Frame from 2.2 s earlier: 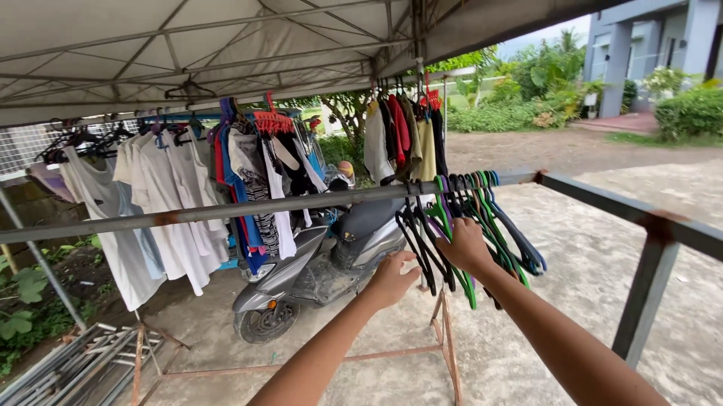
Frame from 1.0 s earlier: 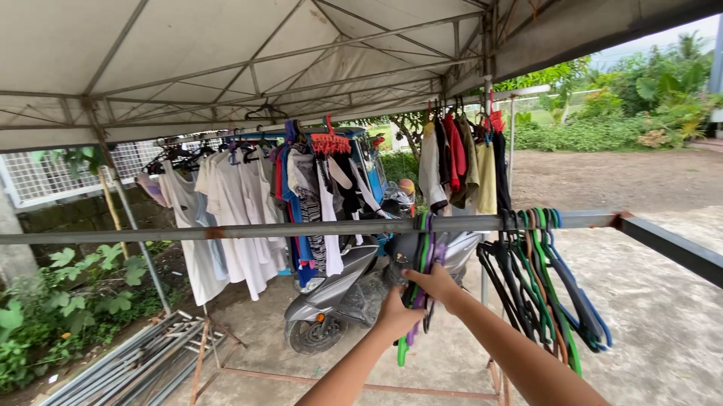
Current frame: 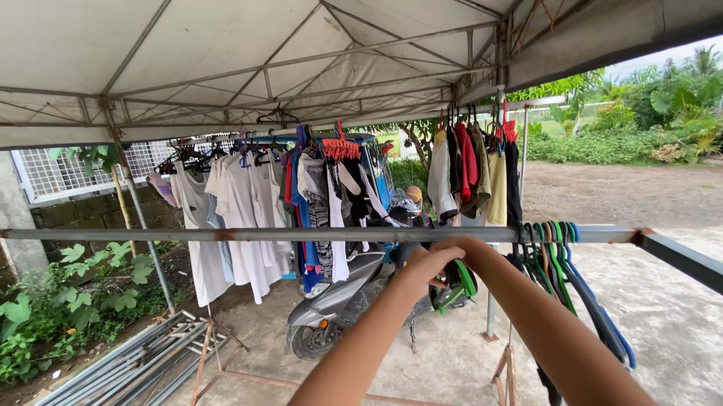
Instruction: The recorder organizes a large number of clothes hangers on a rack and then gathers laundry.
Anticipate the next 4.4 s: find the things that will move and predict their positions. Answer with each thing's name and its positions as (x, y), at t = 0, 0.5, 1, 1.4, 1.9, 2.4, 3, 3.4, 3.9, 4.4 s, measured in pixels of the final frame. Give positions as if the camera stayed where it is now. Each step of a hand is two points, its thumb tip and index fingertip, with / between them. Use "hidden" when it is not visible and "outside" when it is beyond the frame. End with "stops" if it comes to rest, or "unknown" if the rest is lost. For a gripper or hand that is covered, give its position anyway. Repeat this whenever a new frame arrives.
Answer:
bunch of black, green and purple hangers: (447, 280) (440, 323) (408, 385) outside outside outside outside outside outside outside
left hand: (461, 253)/(451, 261) (405, 304)/(393, 303) (357, 331)/(346, 320) (315, 366)/(323, 349) outside outside outside outside outside outside
right hand: (431, 294)/(435, 306) (421, 312)/(428, 318) (378, 381)/(385, 383) outside outside outside outside outside outside outside

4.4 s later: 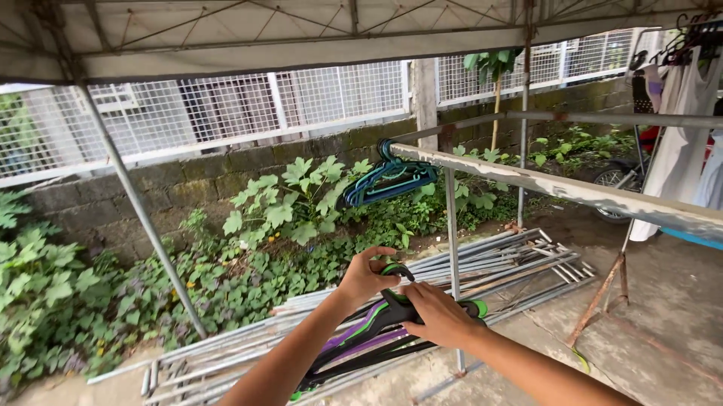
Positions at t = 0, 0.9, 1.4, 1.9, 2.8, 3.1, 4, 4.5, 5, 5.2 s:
bunch of black, green and purple hangers: (378, 329) (389, 255) (392, 217) (393, 207) (397, 204) (400, 203) (393, 201) (390, 202) (393, 196) (393, 194)
left hand: (398, 281)/(395, 253) (393, 220)/(391, 202) (392, 178)/(392, 167) (391, 163)/(394, 157) (403, 152)/(404, 146) (408, 151)/(414, 148) (386, 196)/(387, 169) (379, 200)/(384, 176) (379, 198)/(384, 173) (381, 196)/(387, 170)
right hand: (405, 325)/(404, 294) (403, 249)/(402, 231) (405, 208)/(405, 193) (409, 198)/(407, 185) (415, 192)/(423, 175) (423, 196)/(430, 177) (411, 188)/(423, 171) (395, 180)/(412, 166) (401, 176)/(420, 166) (403, 178)/(426, 166)

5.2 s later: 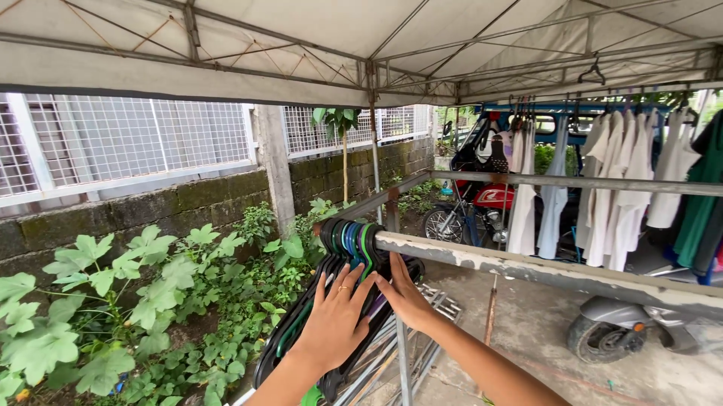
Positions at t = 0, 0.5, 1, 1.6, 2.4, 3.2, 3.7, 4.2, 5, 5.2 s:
bunch of black, green and purple hangers: (361, 302) (348, 290) (348, 290) (348, 290) hidden hidden hidden hidden hidden hidden
left hand: (365, 320)/(371, 272) (410, 345)/(417, 294) outside outside outside outside outside outside outside outside
right hand: (377, 275)/(394, 248) (422, 321)/(428, 280) outside outside outside unknown

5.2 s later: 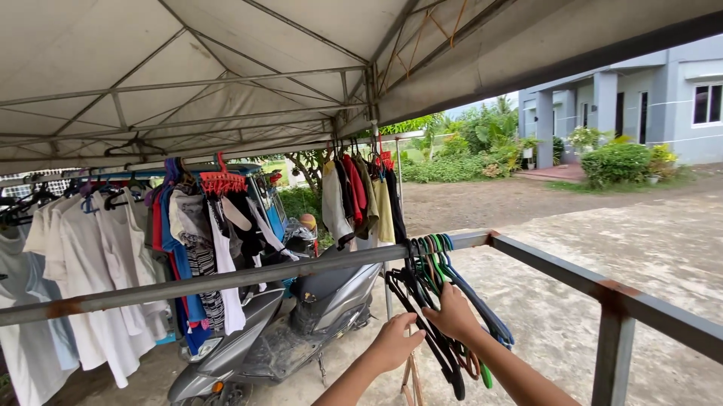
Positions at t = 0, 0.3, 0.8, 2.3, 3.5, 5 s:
bunch of black, green and orange hangers: (433, 307) (428, 307) (408, 315) (413, 287) (407, 340) outside
left hand: (425, 334)/(415, 316) (426, 329)/(419, 312) (394, 305)/(407, 321) (402, 334)/(391, 325) (325, 365)/(319, 352) outside
right hand: (424, 311)/(444, 288) (416, 314)/(435, 279) (400, 306)/(411, 286) (428, 300)/(433, 285) (409, 332)/(406, 323) outside

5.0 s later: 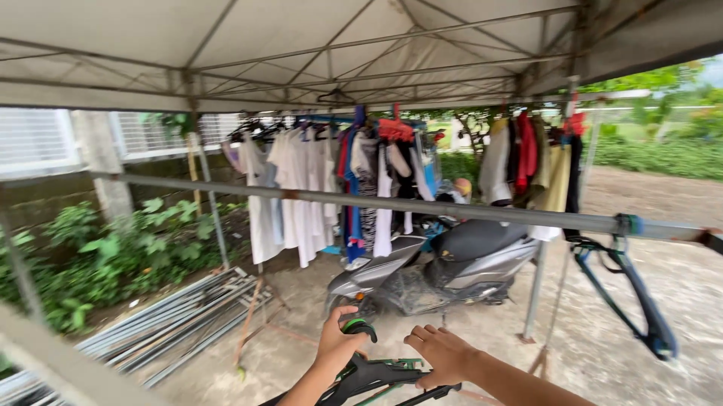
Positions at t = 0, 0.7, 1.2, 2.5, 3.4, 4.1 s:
bunch of black, green and orange hangers: (373, 372) outside outside outside outside outside
left hand: (367, 336)/(357, 310) outside outside outside outside outside
right hand: (423, 388)/(408, 342) outside outside outside outside outside

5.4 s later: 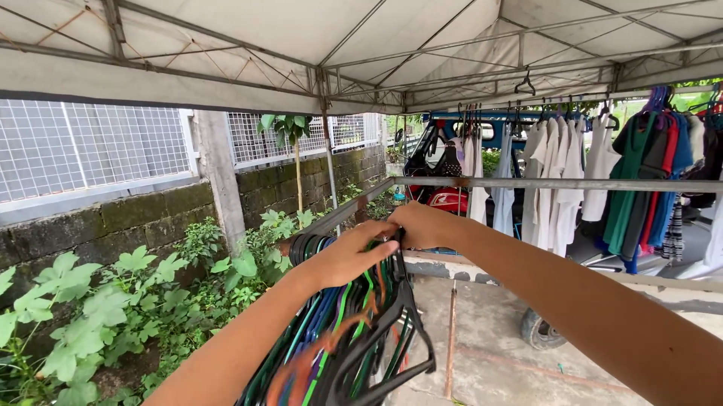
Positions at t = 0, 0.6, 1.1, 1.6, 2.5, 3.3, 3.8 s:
bunch of black, green and orange hangers: (367, 333) (370, 320) (366, 338) (362, 336) (362, 341) (361, 363) (361, 363)
left hand: (396, 250)/(394, 231) (404, 269)/(400, 229) (394, 293)/(398, 237) (360, 290)/(361, 236) (351, 291)/(348, 228) (594, 383)/(634, 351) outside
right hand: (405, 246)/(396, 235) (400, 256)/(380, 247) (394, 235)/(405, 232) (378, 272)/(382, 246) (372, 277)/(381, 229) outside/(605, 380) outside

